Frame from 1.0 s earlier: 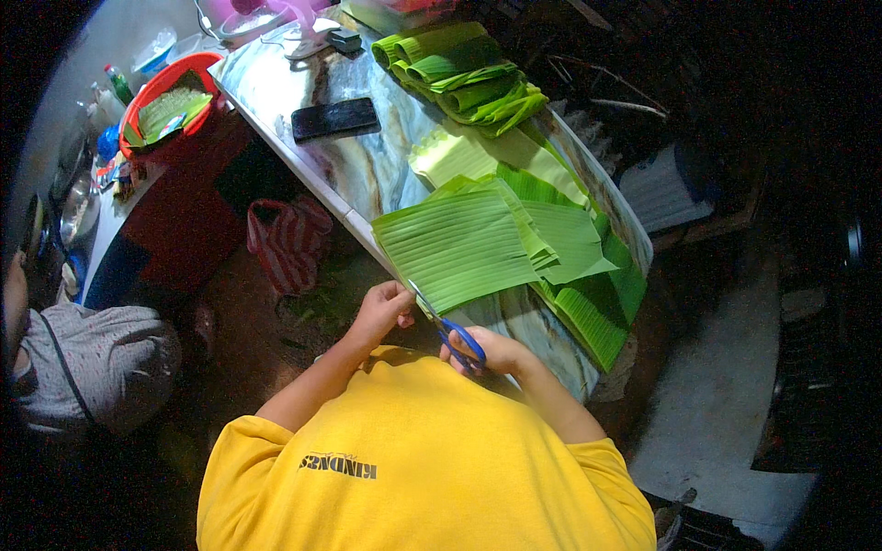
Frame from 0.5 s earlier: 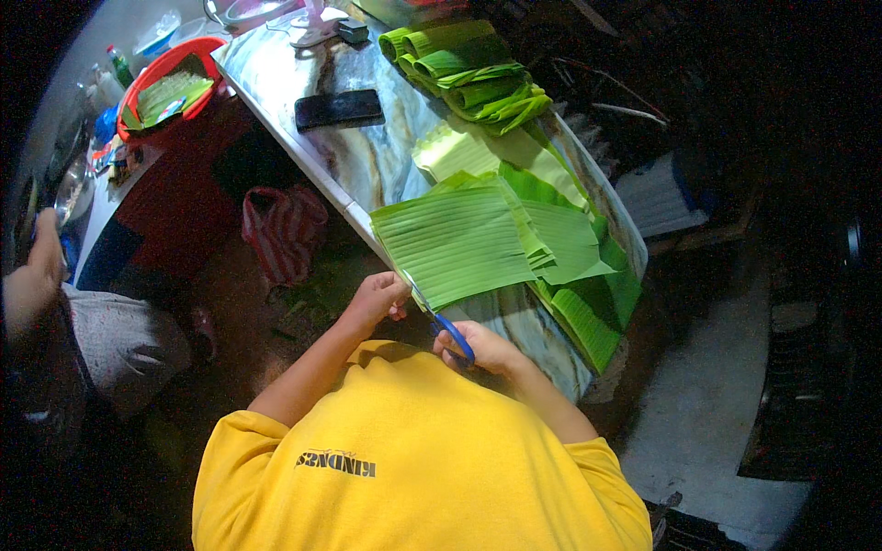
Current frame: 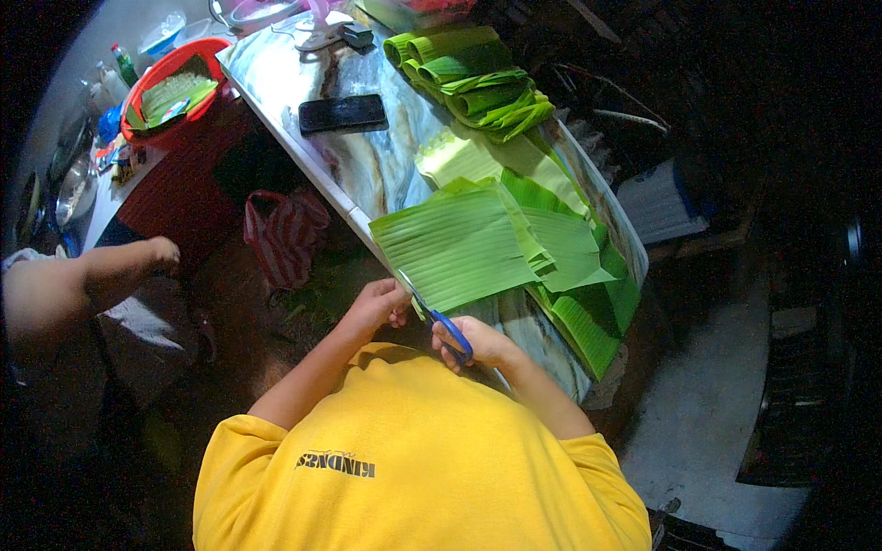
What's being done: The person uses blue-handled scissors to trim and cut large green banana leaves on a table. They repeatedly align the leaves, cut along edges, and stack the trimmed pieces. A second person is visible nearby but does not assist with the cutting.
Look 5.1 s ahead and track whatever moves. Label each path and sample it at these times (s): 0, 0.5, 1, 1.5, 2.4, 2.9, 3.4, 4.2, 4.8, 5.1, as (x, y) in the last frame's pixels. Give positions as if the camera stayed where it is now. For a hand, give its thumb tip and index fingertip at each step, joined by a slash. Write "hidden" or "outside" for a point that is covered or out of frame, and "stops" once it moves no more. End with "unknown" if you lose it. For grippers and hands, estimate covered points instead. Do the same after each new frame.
blue-handled scissors: (440, 321) (436, 316) (436, 312) (435, 308) (429, 297) (424, 290) (414, 282) (412, 277) (527, 344) (538, 362)
thin banana leaf edge strip: (418, 310) (414, 310) (415, 303) (417, 297) (414, 300) (411, 298) (403, 290) (407, 297) (287, 282) hidden
left hand: (410, 289)/(404, 301) (410, 291)/(402, 303) (396, 266)/(397, 282) (398, 269)/(398, 285) (400, 272)/(397, 288) (400, 274)/(395, 290) (396, 272)/(391, 288) (402, 286)/(395, 300) (295, 294)/(286, 293) (280, 227)/(276, 224)
right hand: (433, 325)/(437, 346) (427, 318)/(435, 342) (428, 317)/(438, 343) (431, 310)/(437, 337) (428, 299)/(430, 330) (429, 288)/(425, 323) (424, 280)/(421, 315) (412, 275)/(414, 302) (511, 367)/(529, 361) (524, 373)/(540, 363)

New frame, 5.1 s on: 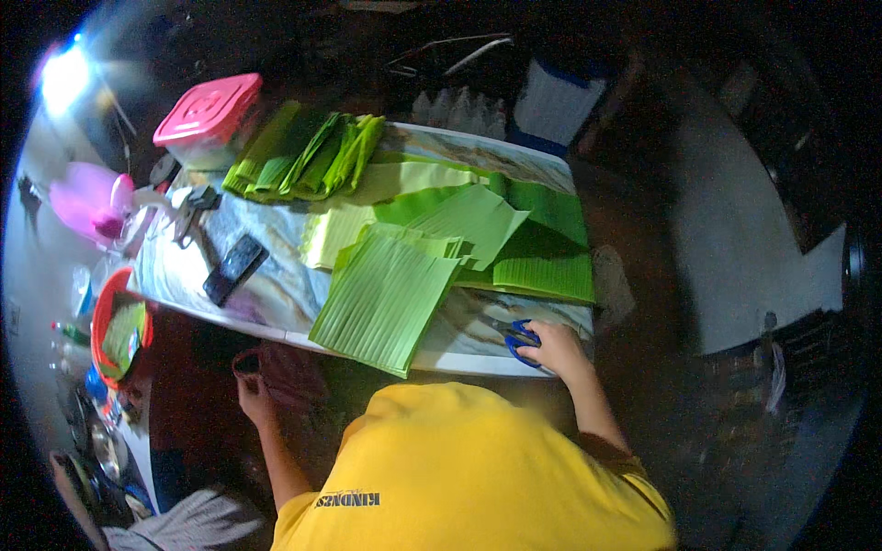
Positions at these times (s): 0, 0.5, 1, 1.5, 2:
stack of cut banana leaves: (387, 296) (392, 295) (395, 335) (381, 307) (390, 300)
single banana leaf sheet: (471, 223) (467, 215) (392, 246) (400, 304) (401, 309)
left hand: (261, 380)/(258, 380) (352, 309)/(329, 301) (351, 322)/(344, 312) (341, 310)/(347, 311) (361, 332)/(356, 314)
right hand: (518, 349)/(528, 329) (497, 222)/(506, 223) (447, 234)/(436, 222) (426, 307)/(430, 297) (455, 267)/(467, 255)

